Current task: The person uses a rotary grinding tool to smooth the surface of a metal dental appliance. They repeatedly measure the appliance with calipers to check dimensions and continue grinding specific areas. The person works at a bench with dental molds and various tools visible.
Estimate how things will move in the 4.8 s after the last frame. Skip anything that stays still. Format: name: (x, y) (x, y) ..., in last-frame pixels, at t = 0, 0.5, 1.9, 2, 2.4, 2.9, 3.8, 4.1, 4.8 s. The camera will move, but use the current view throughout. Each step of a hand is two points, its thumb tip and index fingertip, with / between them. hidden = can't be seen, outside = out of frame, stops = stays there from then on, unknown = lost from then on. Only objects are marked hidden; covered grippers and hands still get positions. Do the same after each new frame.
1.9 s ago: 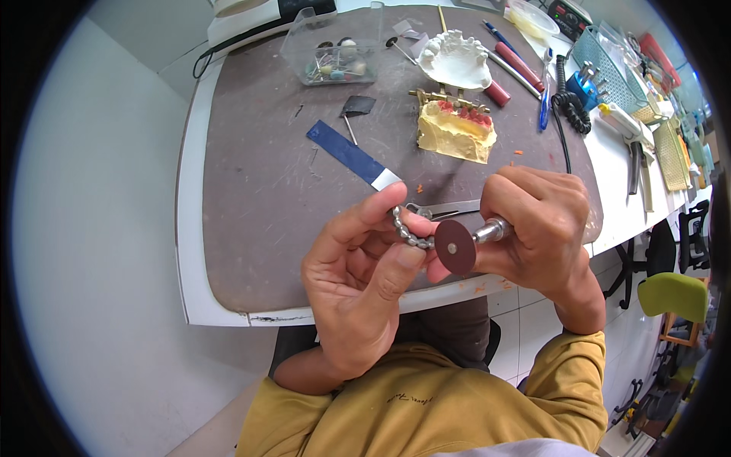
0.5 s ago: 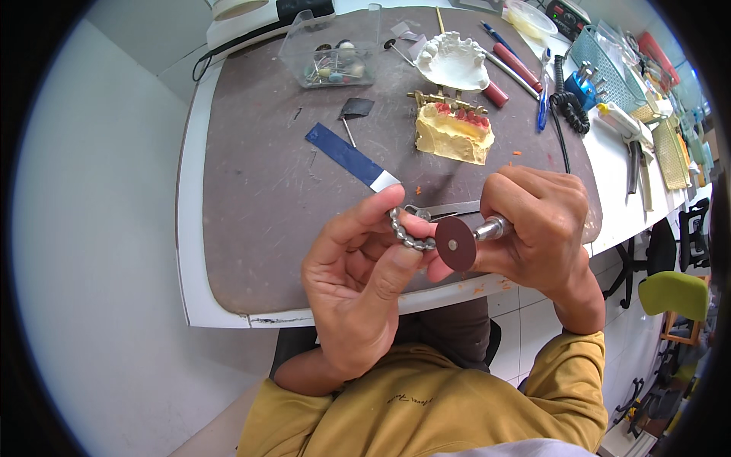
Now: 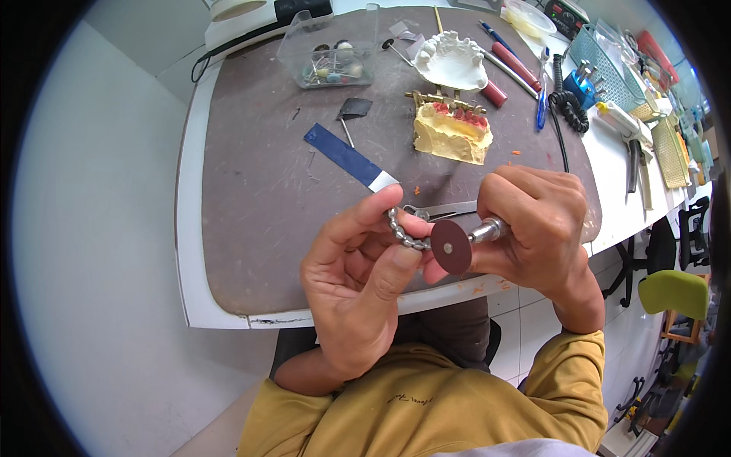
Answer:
metal dental bridge: (403, 235) (402, 235) (404, 232) (404, 232) (403, 233) (404, 234) (409, 237) (409, 237) (397, 218)
rotary grinding handpiece with disc: (496, 228) (495, 228) (498, 223) (499, 223) (494, 225) (498, 223) (502, 224) (500, 225) (495, 201)
right hand: (437, 265)/(491, 213) (439, 266)/(486, 212) (438, 260)/(491, 209) (440, 261)/(494, 210) (437, 263)/(500, 216) (440, 261)/(492, 210) (441, 260)/(512, 221) (442, 260)/(514, 221) (435, 262)/(509, 206)

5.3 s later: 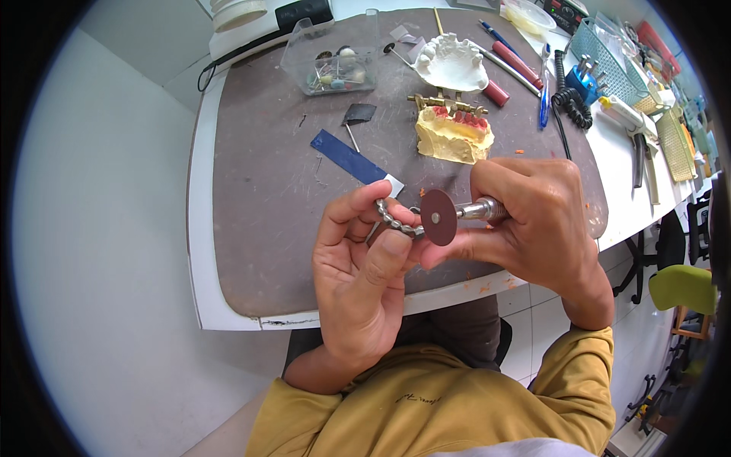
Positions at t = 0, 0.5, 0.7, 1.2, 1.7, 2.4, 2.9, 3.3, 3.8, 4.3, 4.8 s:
metal dental bridge: (394, 223) (394, 223) (394, 223) (395, 223) (397, 224) (397, 224) (397, 228) (400, 230) (389, 217) (380, 220) (386, 221)
rotary grinding handpiece with disc: (491, 209) (489, 211) (491, 213) (492, 211) (493, 210) (495, 209) (489, 215) (491, 213) (561, 145) (553, 154) (548, 153)
left hand: (390, 236)/(367, 180) (394, 240)/(371, 182) (394, 240)/(373, 186) (393, 238)/(372, 184) (398, 245)/(374, 174) (401, 238)/(375, 176) (408, 256)/(374, 188) (409, 255)/(377, 190) (387, 232)/(367, 190) (376, 239)/(356, 180) (385, 239)/(367, 174)

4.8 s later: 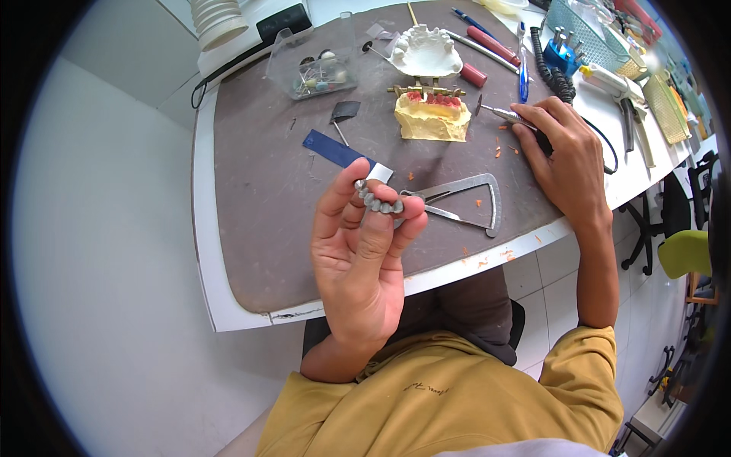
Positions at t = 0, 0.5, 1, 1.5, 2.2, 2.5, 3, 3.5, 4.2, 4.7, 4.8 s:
steel dental caliper: (457, 202) (457, 202) (460, 212) (471, 253) (473, 259) (476, 259) (478, 254) (477, 249) (478, 226) stops
left hand: (377, 220)/(355, 163) (375, 217)/(355, 168) (378, 220)/(355, 179) (374, 218)/(359, 197) (377, 221)/(362, 182) (379, 223)/(363, 184) (383, 226)/(369, 176) (383, 221)/(369, 169) (361, 210)/(349, 169) (378, 215)/(366, 174) (379, 217)/(366, 174)
right hand: (524, 128)/(525, 113) (530, 126)/(534, 103) (478, 225)/(468, 174) (494, 230)/(439, 246) (495, 241)/(452, 259) (499, 243)/(449, 257) (502, 238)/(448, 250) (502, 224)/(449, 248) (531, 119)/(452, 230) (509, 168)/(458, 232) (506, 176)/(455, 234)

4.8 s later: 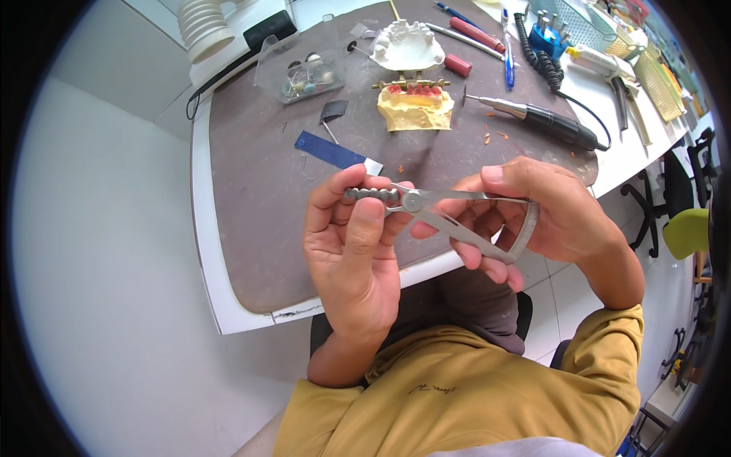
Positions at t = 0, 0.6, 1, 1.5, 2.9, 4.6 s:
metal dental bridge: (371, 193) (371, 195) (376, 204) (380, 204) (384, 214) (386, 209)
steel dental caliper: (468, 216) (470, 209) (473, 222) (482, 215) (479, 251) (484, 194)
left hand: (368, 209)/(353, 169) (355, 211)/(349, 180) (372, 222)/(365, 198) (377, 218)/(373, 199) (387, 230)/(377, 206) (373, 217)/(382, 191)
right hand: (491, 159)/(447, 223) (491, 127)/(439, 212) (486, 160)/(432, 232) (492, 162)/(435, 223) (506, 215)/(435, 244) (491, 205)/(468, 173)

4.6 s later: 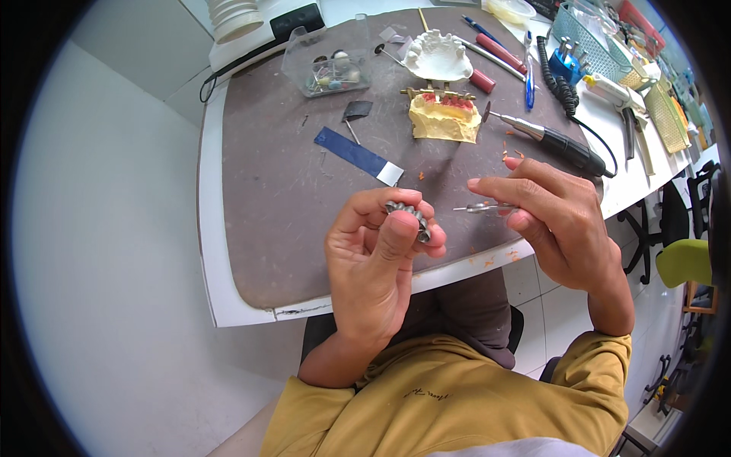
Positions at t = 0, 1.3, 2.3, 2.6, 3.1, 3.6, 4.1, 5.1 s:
steel dental caliper: (500, 208) (496, 222) (507, 215) (509, 215) (504, 212) (513, 199) (511, 200) (504, 221)
left hand: (399, 219)/(407, 195) (408, 225)/(404, 200) (412, 232)/(399, 198) (410, 231)/(402, 195) (404, 230)/(396, 192) (397, 233)/(384, 203) (394, 239)/(386, 201) (401, 240)/(390, 194)
right hand: (505, 220)/(487, 186) (495, 241)/(478, 188) (490, 235)/(498, 168) (493, 243)/(496, 172) (490, 237)/(500, 161) (487, 222)/(536, 94) (489, 228)/(519, 114) (492, 247)/(503, 182)

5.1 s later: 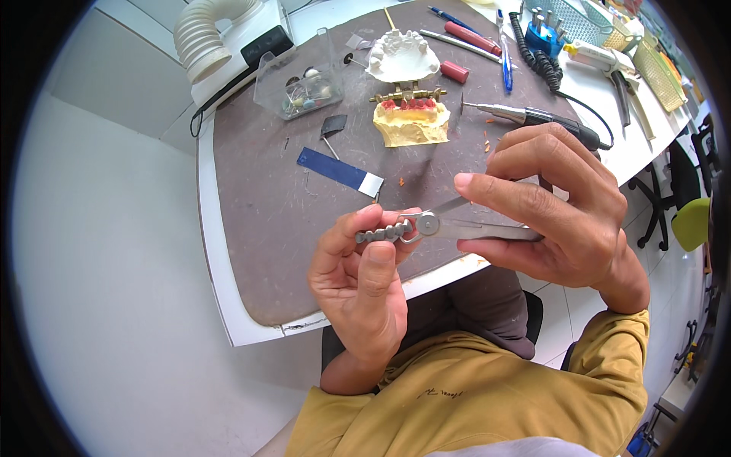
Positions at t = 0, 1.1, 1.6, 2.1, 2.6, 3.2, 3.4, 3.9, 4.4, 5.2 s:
metal dental bridge: (384, 233) (375, 222) (369, 207) (366, 210) (378, 216) (370, 230) stops
rotary grinding handpiece with disc: (529, 117) (529, 117) (529, 117) (523, 117) (519, 164) (474, 196) stops
steel dental caliper: (482, 221) (483, 196) (468, 215) (459, 194) (459, 194) hidden hidden hidden hidden hidden
left hand: (379, 252)/(363, 209) (363, 240)/(349, 199) (360, 227)/(350, 195) (358, 226)/(337, 180) (386, 235)/(348, 182) (389, 251)/(341, 199) stops
right hand: (479, 247)/(473, 181) (463, 220)/(478, 106) (462, 239)/(466, 182) (505, 131)/(512, 105) (459, 221)/(505, 159) (417, 242)/(473, 197) stops

